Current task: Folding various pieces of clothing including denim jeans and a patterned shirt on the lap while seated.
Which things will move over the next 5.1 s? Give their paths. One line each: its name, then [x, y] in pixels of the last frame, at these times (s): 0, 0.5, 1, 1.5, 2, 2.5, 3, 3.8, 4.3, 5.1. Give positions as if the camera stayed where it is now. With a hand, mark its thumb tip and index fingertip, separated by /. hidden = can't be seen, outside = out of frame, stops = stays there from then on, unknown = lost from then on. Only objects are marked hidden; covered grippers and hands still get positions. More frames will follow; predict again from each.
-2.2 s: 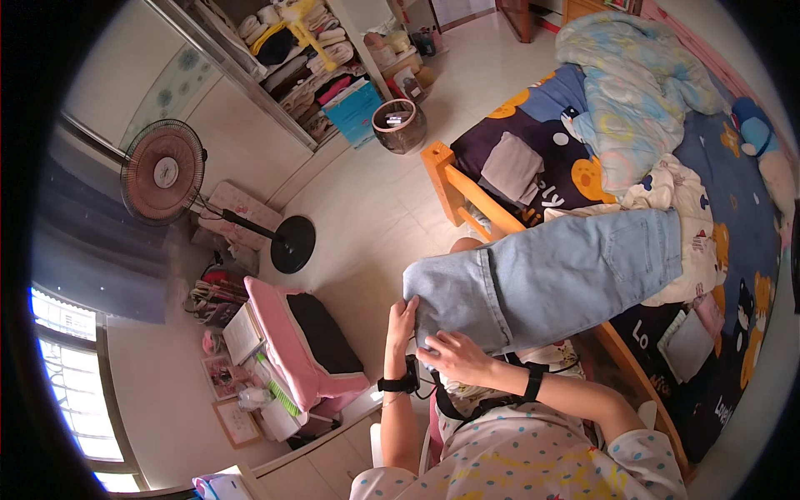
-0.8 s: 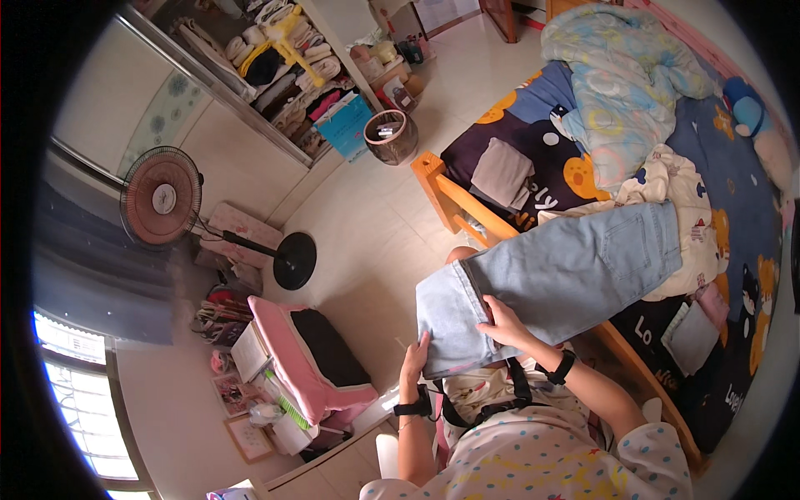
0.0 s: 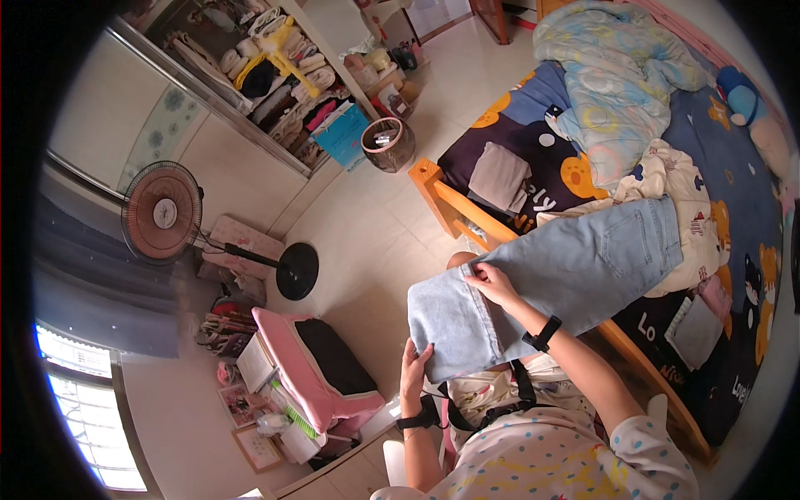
left hand: [430, 346]/[426, 334] [432, 345]/[426, 333] [432, 344]/[427, 333] [432, 344]/[427, 334] [428, 341]/[426, 333] [422, 337]/[421, 327] [412, 308]/[419, 304] [410, 294]/[416, 296] [427, 340]/[430, 344] [423, 339]/[422, 332]
right hand: [465, 279]/[472, 272] [465, 272]/[472, 268] [478, 298]/[484, 294] [483, 330]/[493, 327] [486, 321]/[491, 297] [479, 303]/[485, 278] [461, 277]/[471, 269] [463, 275]/[471, 270] [484, 313]/[486, 291] [481, 319]/[488, 315]

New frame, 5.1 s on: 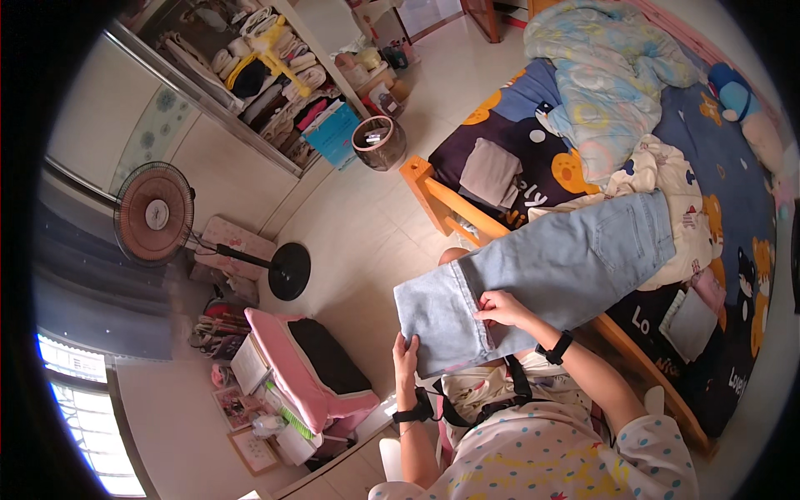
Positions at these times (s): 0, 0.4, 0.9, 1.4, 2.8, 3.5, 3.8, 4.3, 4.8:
light blue denim jeans: [542, 272] [544, 273] [544, 273] [544, 272] [560, 265] [572, 259] [574, 256] [573, 260] [537, 285]
left hand: [416, 336]/[415, 330] [420, 345]/[418, 348] [427, 350]/[418, 331] [409, 337]/[410, 327] [484, 320]/[469, 294] [511, 309]/[507, 284] [488, 297]/[468, 284] [505, 298]/[497, 295] [450, 324]/[444, 312]
right hand: [474, 315]/[481, 311] [476, 323]/[484, 318] [481, 343]/[481, 325] [480, 349]/[481, 329] [490, 301]/[486, 304] [550, 288]/[554, 254] [541, 287]/[546, 257] [526, 283]/[528, 256] [490, 322]/[490, 290]

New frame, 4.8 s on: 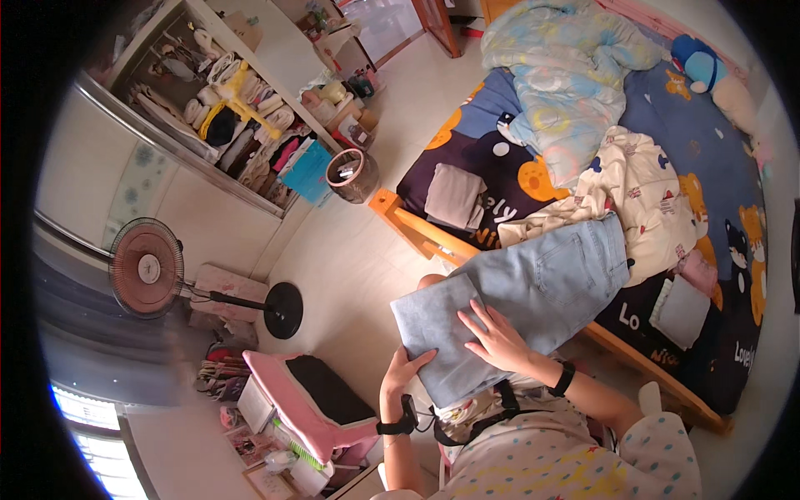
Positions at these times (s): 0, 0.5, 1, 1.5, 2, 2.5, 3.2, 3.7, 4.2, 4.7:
left hand: [432, 350]/[426, 338] [422, 315]/[403, 300] [463, 285]/[452, 282] [461, 278]/[454, 278] [461, 279]/[453, 279] [466, 279]/[456, 280] [460, 280]/[452, 279] [431, 298]/[427, 294] [432, 292]/[427, 291] [466, 281]/[459, 271]
right hand: [469, 344]/[465, 314] [496, 345]/[497, 330] [508, 378]/[506, 362] [506, 374]/[505, 368] [505, 375]/[504, 368] [503, 374]/[501, 367] [502, 381]/[497, 372] [482, 384]/[476, 381] [487, 380]/[483, 377] [503, 351]/[506, 341]

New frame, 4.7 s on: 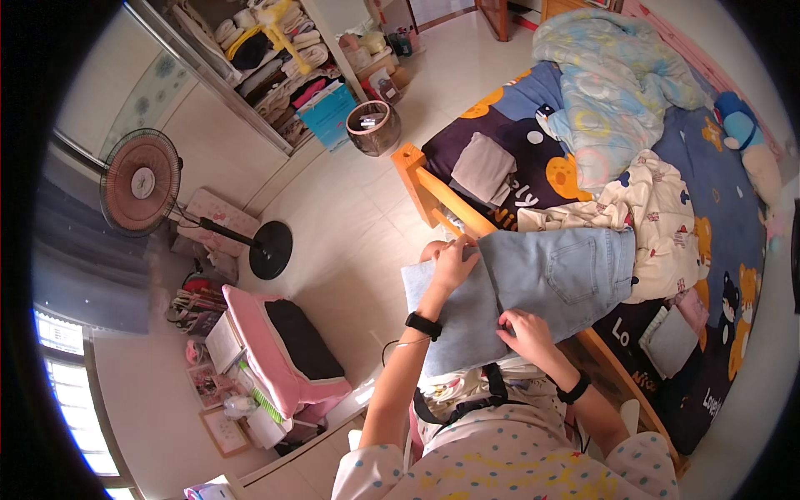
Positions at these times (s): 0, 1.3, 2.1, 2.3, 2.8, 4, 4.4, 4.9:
light blue denim jeans: [521, 291] [521, 290] [521, 290] [521, 290] [519, 293] [515, 288] [514, 289] [492, 302]
left hand: [477, 255]/[472, 243] [474, 249]/[467, 246] [457, 258]/[446, 250] [437, 266]/[429, 255] [429, 275]/[421, 262] [429, 305]/[412, 309] [434, 313]/[420, 298] [399, 324]/[386, 306]
right hand: [501, 333]/[506, 324] [506, 354]/[507, 349] [502, 333]/[502, 332] [484, 332]/[477, 330] [456, 388]/[439, 368] [483, 315]/[481, 283] [479, 318]/[480, 285] [450, 337]/[450, 302]

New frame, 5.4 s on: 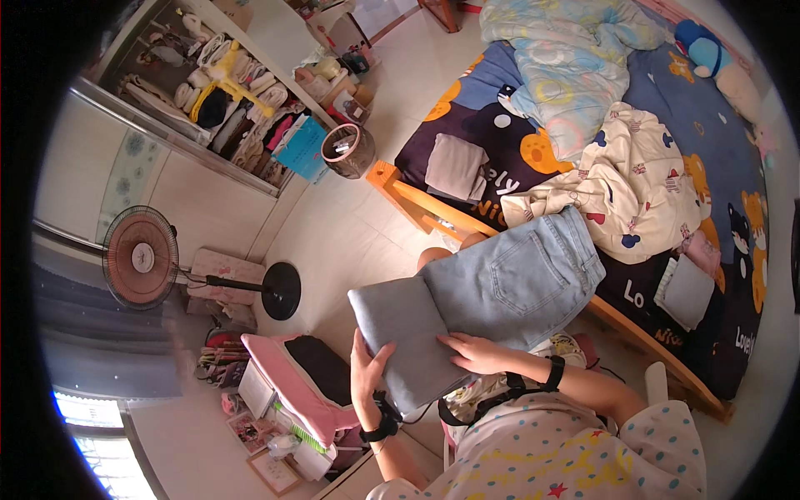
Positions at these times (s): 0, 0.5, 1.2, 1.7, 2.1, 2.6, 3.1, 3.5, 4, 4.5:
light blue denim jeans: [472, 304] [507, 286] stops
left hand: [391, 343]/[377, 328] [463, 321]/[451, 305] [451, 293]/[438, 271] [484, 281]/[464, 251] [486, 282]/[463, 252] [452, 286]/[440, 262] [430, 275]/[424, 266] [431, 269]/[426, 268] [433, 307]/[432, 302] [447, 302]/[442, 315]
right hand: [451, 361]/[439, 335] [485, 311]/[479, 308] [510, 305]/[517, 267] [491, 289]/[486, 255] [495, 299]/[492, 264] [521, 297]/[525, 272] [530, 321]/[537, 303] [529, 323]/[536, 304] [525, 308]/[531, 289] [524, 308]/[530, 289]

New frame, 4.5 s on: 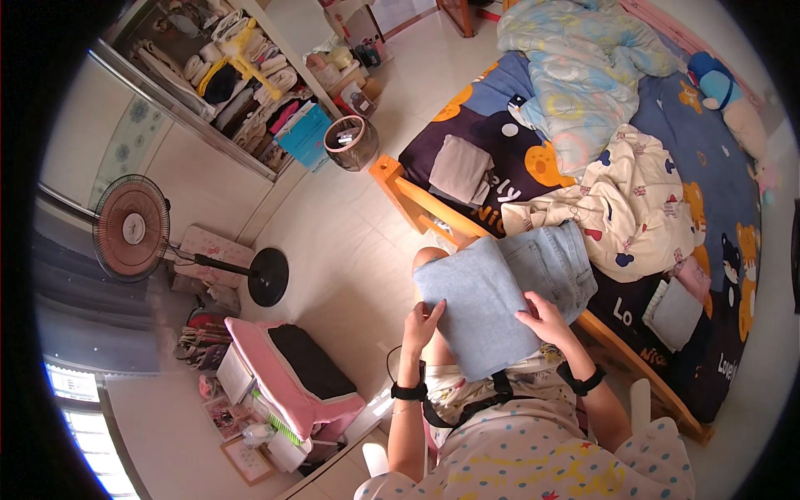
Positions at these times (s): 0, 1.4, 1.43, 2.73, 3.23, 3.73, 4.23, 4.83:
light blue denim jeans: [500, 296] [496, 302] [496, 302] [485, 316] [500, 312] [500, 315] [506, 313] [493, 320]
left hand: [440, 303]/[433, 316] [458, 325]/[442, 312] [458, 325]/[443, 312] [487, 330]/[490, 319] [464, 305]/[444, 272] [479, 282]/[465, 275] [493, 286]/[472, 257] [473, 299]/[464, 283]
right hand: [516, 315]/[523, 298] [513, 316]/[519, 292] [513, 317]/[519, 293] [488, 341]/[498, 289] [528, 304]/[536, 280] [524, 334]/[530, 308] [530, 322]/[528, 304] [523, 314]/[527, 298]

